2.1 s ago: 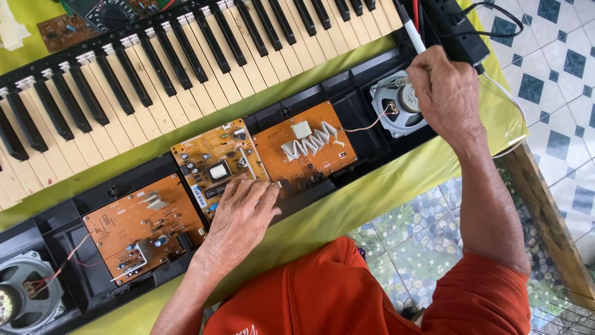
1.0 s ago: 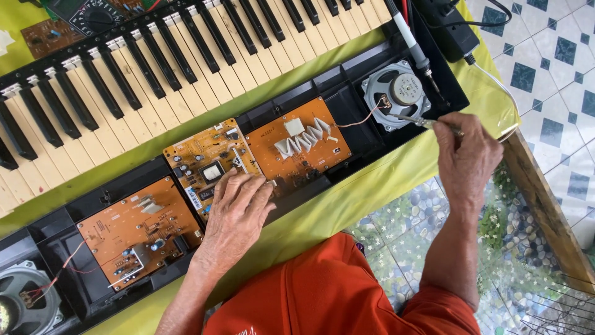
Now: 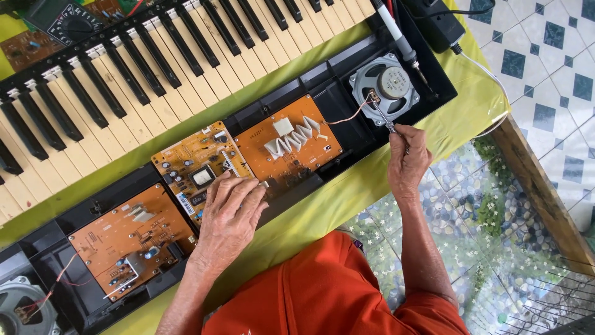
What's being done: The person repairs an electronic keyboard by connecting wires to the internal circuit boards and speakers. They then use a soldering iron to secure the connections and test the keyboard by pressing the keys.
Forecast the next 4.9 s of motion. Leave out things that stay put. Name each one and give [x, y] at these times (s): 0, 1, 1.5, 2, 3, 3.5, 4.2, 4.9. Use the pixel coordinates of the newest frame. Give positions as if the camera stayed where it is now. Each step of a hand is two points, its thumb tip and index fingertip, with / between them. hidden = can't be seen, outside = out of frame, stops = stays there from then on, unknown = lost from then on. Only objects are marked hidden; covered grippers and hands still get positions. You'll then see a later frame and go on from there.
clear-handled tester screwdriver: [389, 125] [418, 135] [400, 112] [270, 77] [290, 65] [287, 95] [288, 77] [284, 81]
black and cream piano key assembly: [141, 82] [141, 82] [141, 82] [141, 82] [141, 82] [141, 82] [141, 82] [128, 90]
left hand: [267, 201]/[261, 190] [265, 197]/[261, 189] [264, 198]/[259, 192] [252, 197]/[250, 197] [257, 208]/[258, 214] [258, 207]/[260, 208] [139, 145]/[54, 68] [131, 143]/[27, 47]
right hand: [394, 132]/[398, 128] [418, 137]/[423, 128] [421, 118]/[422, 113] [272, 93]/[282, 78] [287, 80]/[294, 66] [289, 112]/[302, 94] [289, 98]/[297, 81] [286, 95]/[295, 81]

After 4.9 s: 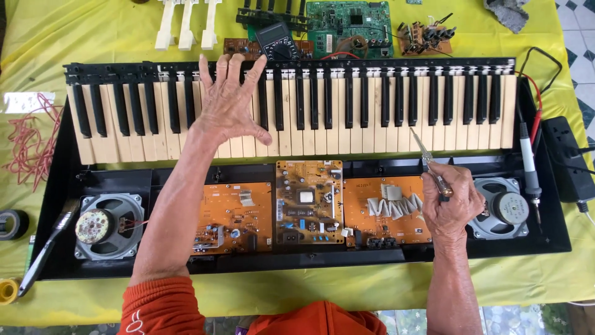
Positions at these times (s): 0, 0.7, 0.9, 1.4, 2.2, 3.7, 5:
clear-handled tester screwdriver: [429, 162] [379, 156] [351, 137] [326, 110] [332, 98] [340, 103] [376, 103]
left hand: [272, 144]/[263, 56] [274, 147]/[260, 64] [271, 139]/[261, 62] [268, 139]/[262, 66] [296, 138]/[292, 115] [297, 138]/[293, 119] [302, 149]/[318, 138]
right hand: [425, 173]/[437, 167] [374, 175]/[380, 160] [353, 144]/[353, 130] [328, 109]/[331, 102] [329, 94]/[335, 91] [337, 94]/[346, 97] [379, 92]/[386, 97]

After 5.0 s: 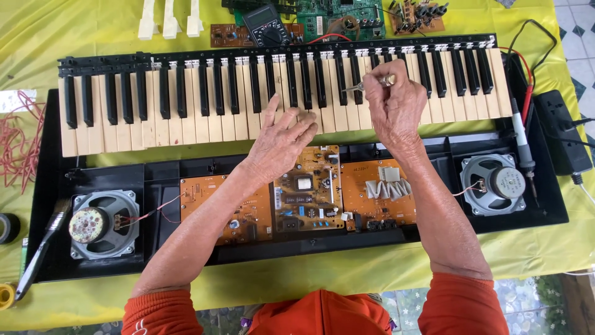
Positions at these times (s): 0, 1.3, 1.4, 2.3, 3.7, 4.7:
clear-handled tester screwdriver: [369, 84] [401, 82] [401, 83] [426, 89] [471, 86] [505, 90]
right hand: [372, 72]/[379, 77] [412, 64]/[411, 73] [411, 67]/[410, 74] [437, 59]/[436, 85] [494, 57]/[483, 74] [534, 67]/[530, 67]

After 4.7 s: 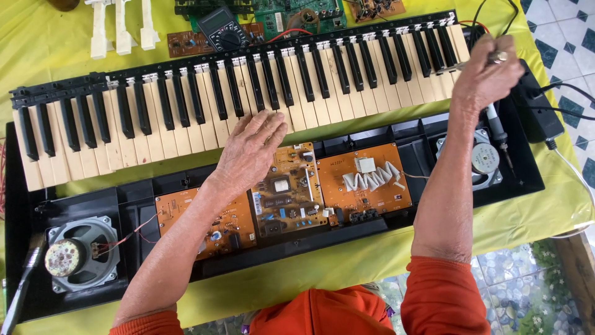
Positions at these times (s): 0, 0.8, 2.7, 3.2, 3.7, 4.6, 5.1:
clear-handled tester screwdriver: [470, 64] [492, 66] hidden hidden hidden [362, 85] [319, 57]
black and cream piano key assembly: [252, 95] [252, 95] [253, 99] [229, 103] [263, 94] [235, 107] [231, 107]
left hand: [273, 145]/[285, 125] [272, 145]/[284, 125] [199, 60]/[189, 63] [195, 64]/[175, 54] [204, 74]/[171, 46] [177, 85]/[165, 63] [174, 91]/[164, 71]
right hand: [495, 38]/[491, 39] [523, 47]/[512, 61] unknown

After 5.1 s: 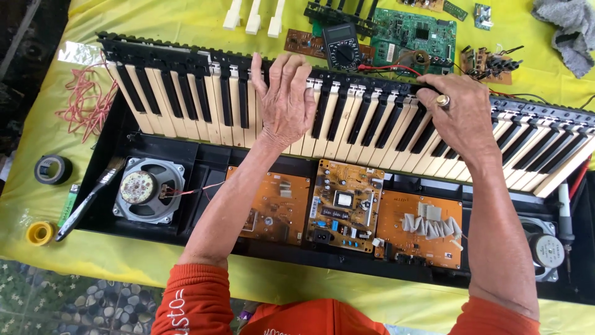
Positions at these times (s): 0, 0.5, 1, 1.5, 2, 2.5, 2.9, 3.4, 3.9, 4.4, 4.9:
clear-handled tester screwdriver: [443, 101] [447, 114] [443, 105] [440, 95] [423, 94] [435, 85] [446, 80] [451, 75] [446, 79] [451, 70] [453, 70]
black and cream piano key assembly: [342, 115] [337, 121] [337, 117] [339, 112] [355, 112] [357, 109] [355, 111] [355, 110] [351, 108] [343, 107] [340, 105]
left hand: [309, 85]/[310, 66] [327, 103]/[305, 61] [339, 91]/[323, 65] [341, 82]/[328, 60] [346, 71]/[329, 56] [344, 68]/[329, 53] [344, 64]/[328, 55] [338, 67]/[319, 56] [335, 66]/[320, 56] [317, 53]/[302, 54] [321, 49]/[299, 64]
right hand: [418, 91]/[420, 79] [423, 94]/[423, 85] [423, 89]/[422, 80] [421, 80]/[416, 78] [413, 83]/[420, 67] [422, 76]/[433, 69] [438, 74]/[439, 74] [440, 67]/[438, 72] [421, 74]/[431, 67] [429, 68]/[442, 72] [429, 73]/[441, 77]

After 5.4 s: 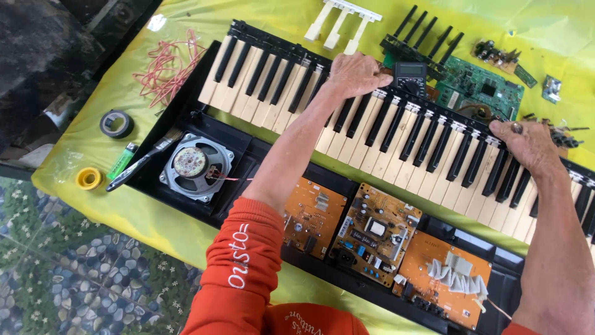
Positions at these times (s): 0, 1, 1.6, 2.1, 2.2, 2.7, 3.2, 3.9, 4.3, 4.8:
clear-handled tester screwdriver: [517, 128] [507, 134] [515, 101] [403, 74] [399, 70] [404, 71] [417, 81] [419, 87] [422, 85] [425, 79]
black and cream piano key assembly: [390, 128] [393, 139] stops
left hand: [391, 77]/[366, 82] [394, 81]/[370, 80] [390, 133]/[384, 85] [386, 159]/[377, 106] [386, 158]/[376, 108] [382, 152]/[369, 103] [384, 154]/[368, 103] [389, 138]/[368, 100] [401, 110]/[389, 82] [396, 110]/[389, 85]
right hand: [491, 125]/[493, 134] [483, 130]/[491, 135] [512, 77]/[498, 87] [406, 70]/[405, 66] [404, 62]/[402, 61] [411, 56]/[414, 61] [415, 73]/[424, 75] [437, 74]/[436, 81] [429, 69]/[436, 76] [435, 65]/[439, 68]

